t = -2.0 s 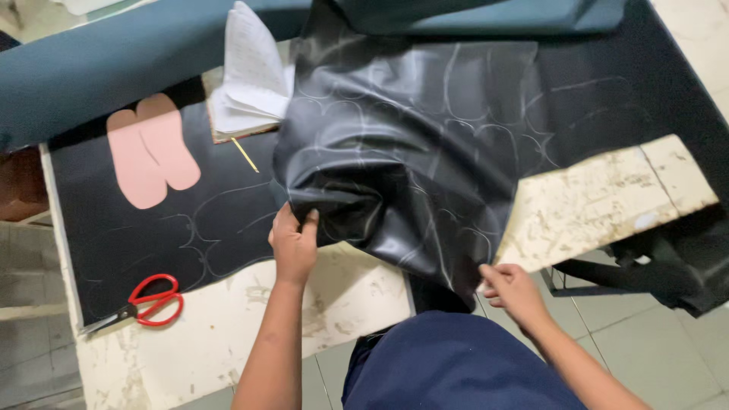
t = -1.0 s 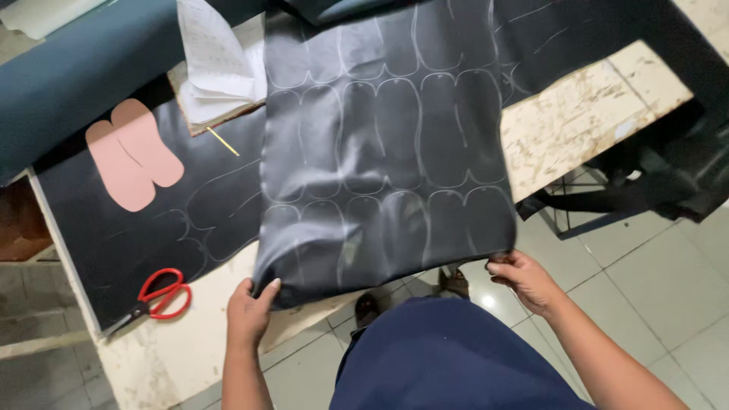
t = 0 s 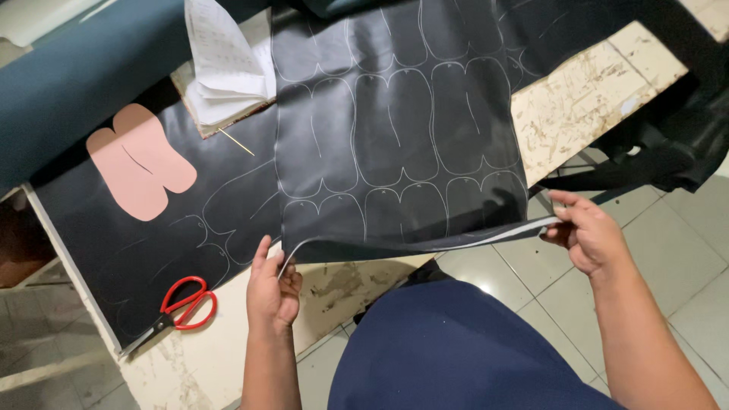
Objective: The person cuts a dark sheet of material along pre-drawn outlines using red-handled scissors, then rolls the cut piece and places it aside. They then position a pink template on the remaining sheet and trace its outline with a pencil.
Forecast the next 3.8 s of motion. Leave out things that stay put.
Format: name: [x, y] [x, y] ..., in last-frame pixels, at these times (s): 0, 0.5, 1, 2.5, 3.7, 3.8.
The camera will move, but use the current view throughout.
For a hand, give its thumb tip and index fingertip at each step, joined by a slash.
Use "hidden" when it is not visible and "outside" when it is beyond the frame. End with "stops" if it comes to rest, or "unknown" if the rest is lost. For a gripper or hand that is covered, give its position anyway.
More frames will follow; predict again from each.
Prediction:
cut black leather strip with teal backing: [399, 137] [420, 156] [395, 133] [394, 167] [388, 151] [389, 148]
left hand: [279, 255]/[269, 238] [236, 244]/[241, 230] [280, 241]/[284, 230] [355, 260]/[352, 251] [346, 248]/[344, 239] [343, 256]/[345, 239]
right hand: [559, 208]/[553, 193] [638, 166]/[626, 172] [528, 204]/[524, 200] [435, 264]/[434, 249] [431, 243]/[432, 229] [431, 251]/[432, 233]

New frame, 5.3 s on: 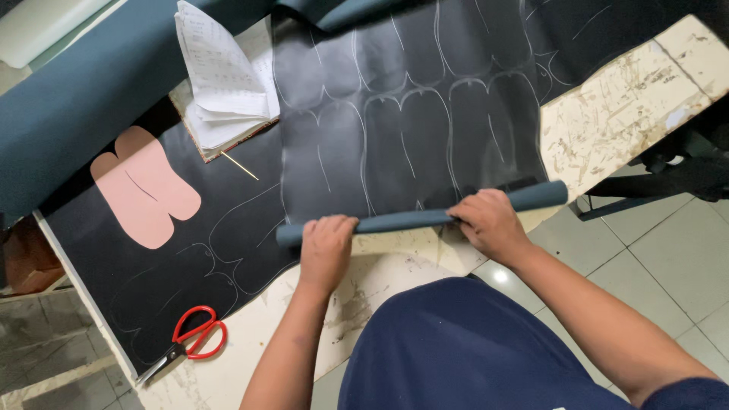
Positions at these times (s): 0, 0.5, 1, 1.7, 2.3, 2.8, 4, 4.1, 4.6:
cut black leather strip with teal backing: [410, 137] [425, 170] [424, 155] [424, 147] [434, 154] [429, 164] [398, 181] [406, 176] [407, 169]
left hand: [349, 233]/[356, 219] [376, 276]/[375, 260] [374, 263]/[381, 252] [346, 247]/[355, 238] [374, 257]/[366, 242] [351, 261]/[355, 252] [369, 311]/[356, 288] [365, 307]/[356, 286] [362, 274]/[348, 263]
right hand: [461, 223]/[451, 213] [476, 266]/[475, 242] [458, 256]/[460, 228] [464, 233]/[458, 220] [460, 231]/[464, 210] [492, 223]/[480, 212] [324, 15]/[307, 9] [328, 77]/[320, 80] [461, 253]/[438, 226]

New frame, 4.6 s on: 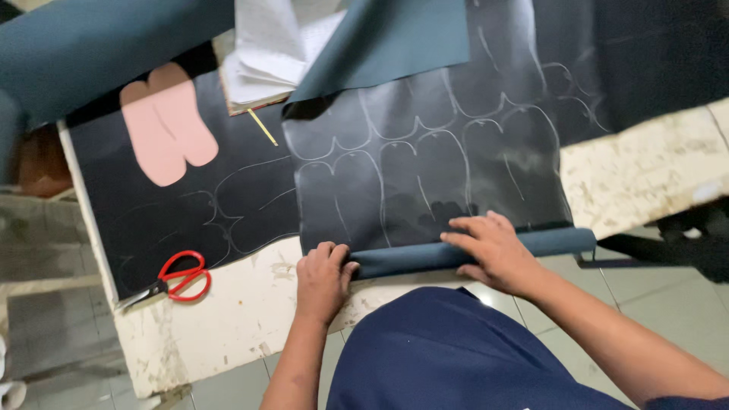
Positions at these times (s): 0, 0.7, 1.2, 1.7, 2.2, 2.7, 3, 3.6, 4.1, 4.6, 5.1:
cut black leather strip with teal backing: [431, 171] [429, 182] [426, 177] [436, 197] [429, 170] [441, 202] [436, 212] [423, 195] [425, 175] [406, 174] [413, 188]
left hand: [356, 264]/[346, 248] [337, 292]/[323, 277] [346, 275]/[332, 264] [346, 310]/[352, 296] [351, 283]/[334, 253] [325, 299]/[331, 279] [323, 317]/[328, 295] [318, 324]/[322, 299] [318, 315]/[322, 288] [333, 303]/[326, 270] [331, 300]/[330, 280]
right hand: [462, 270]/[446, 236] [564, 230]/[575, 215] [468, 252]/[467, 233] [483, 290]/[473, 261] [455, 243]/[464, 214] [465, 272]/[460, 250] [467, 187]/[478, 177] [435, 55]/[456, 46] [436, 36]/[440, 51] [382, 39]/[360, 44] [450, 79]/[456, 60]

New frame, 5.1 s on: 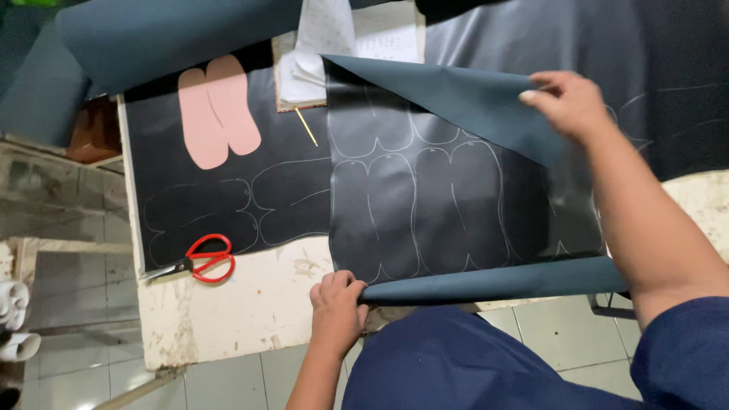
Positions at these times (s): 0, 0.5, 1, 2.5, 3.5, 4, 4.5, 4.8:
cut black leather strip with teal backing: [467, 205] [467, 200] [467, 198] [467, 195] [468, 167] [474, 214] [484, 196] [484, 182]
left hand: [366, 306]/[368, 286] [368, 296]/[375, 291] [379, 299]/[380, 277] [357, 291]/[344, 269] [323, 277]/[312, 267] [358, 293]/[335, 273] [341, 275]/[331, 273] [352, 312]/[350, 301]
right hand: [520, 102]/[526, 84] [475, 128]/[485, 95] [491, 114]/[491, 112] [485, 278]/[480, 250] [447, 251]/[446, 220] [464, 260]/[455, 241] [465, 213]/[470, 188] [447, 209]/[439, 187]

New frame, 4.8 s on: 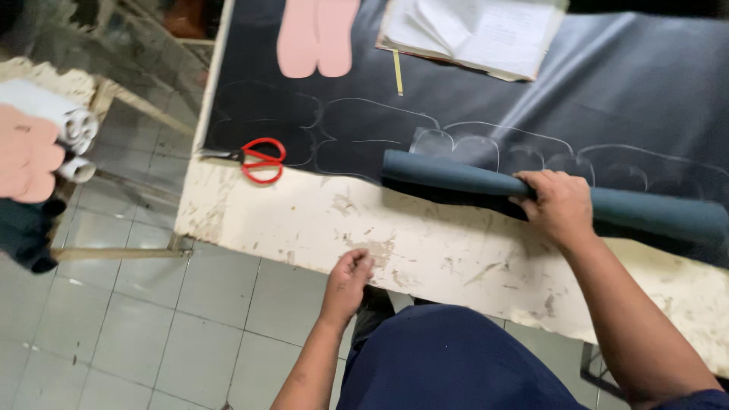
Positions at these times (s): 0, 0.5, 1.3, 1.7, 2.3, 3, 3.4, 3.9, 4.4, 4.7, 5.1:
cut black leather strip with teal backing: [552, 196] [274, 280] [79, 361] outside [43, 188] [43, 188] [43, 188] hidden hidden hidden hidden
large black leather sheet on a teal roll: [478, 102] [478, 102] [478, 102] [478, 102] [478, 102] [478, 102] [478, 102] [519, 123] [475, 121] [472, 125] [460, 160]
red-handled scissors: [247, 158] [247, 158] [247, 158] [247, 158] [247, 158] [247, 158] [247, 158] [254, 140] [249, 152] [243, 161] [237, 208]
left hand: [371, 259]/[371, 251] [243, 333]/[252, 308] outside outside [18, 346]/[40, 331] [196, 271]/[213, 259] [217, 177]/[241, 179] [271, 137]/[271, 128] [251, 128]/[253, 132] [253, 145]/[248, 150] [251, 199]/[246, 204]
right hand: [509, 202]/[511, 177] [268, 329]/[259, 298] [96, 338]/[103, 317] outside [30, 221]/[28, 198] [350, 219]/[363, 200] [546, 209]/[542, 210] [626, 191]/[615, 201] [641, 203]/[647, 212] [644, 215]/[647, 230] [637, 280]/[642, 295]

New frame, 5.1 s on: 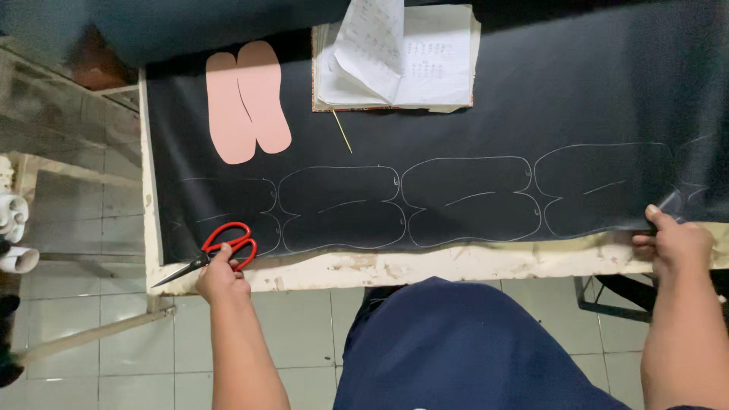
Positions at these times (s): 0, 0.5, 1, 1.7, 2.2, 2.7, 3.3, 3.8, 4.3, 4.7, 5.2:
large black leather sheet on a teal roll: [433, 137] [452, 187] [442, 173] [394, 180] [338, 39] [348, 106] stops
red-handled scissors: [213, 255] [219, 302] [213, 306] [241, 285] [254, 256] [257, 256] [257, 243] [263, 251] [261, 255] [297, 217] [428, 121]
open notebook: [395, 60] [395, 60] [395, 60] [395, 60] [395, 60] [404, 65] [416, 79] [415, 48] [435, 10] [434, 17] [434, 17]
left hand: [226, 241]/[222, 248] [234, 293]/[232, 307] [215, 303]/[215, 307] [224, 278]/[230, 271] [241, 245]/[244, 237] [248, 241]/[251, 235] [249, 227]/[254, 227] [256, 236]/[259, 233] [256, 237]/[257, 234] [286, 199]/[292, 197] [296, 249]/[277, 228]
right hand: [648, 205]/[656, 219] [659, 248]/[659, 266] [636, 255]/[650, 288] [438, 53]/[447, 8] outside [388, 122]/[361, 99] [389, 88]/[388, 62] [373, 70]/[363, 19] [390, 43]/[377, 16] [331, 170]/[321, 142] [431, 123]/[436, 117]

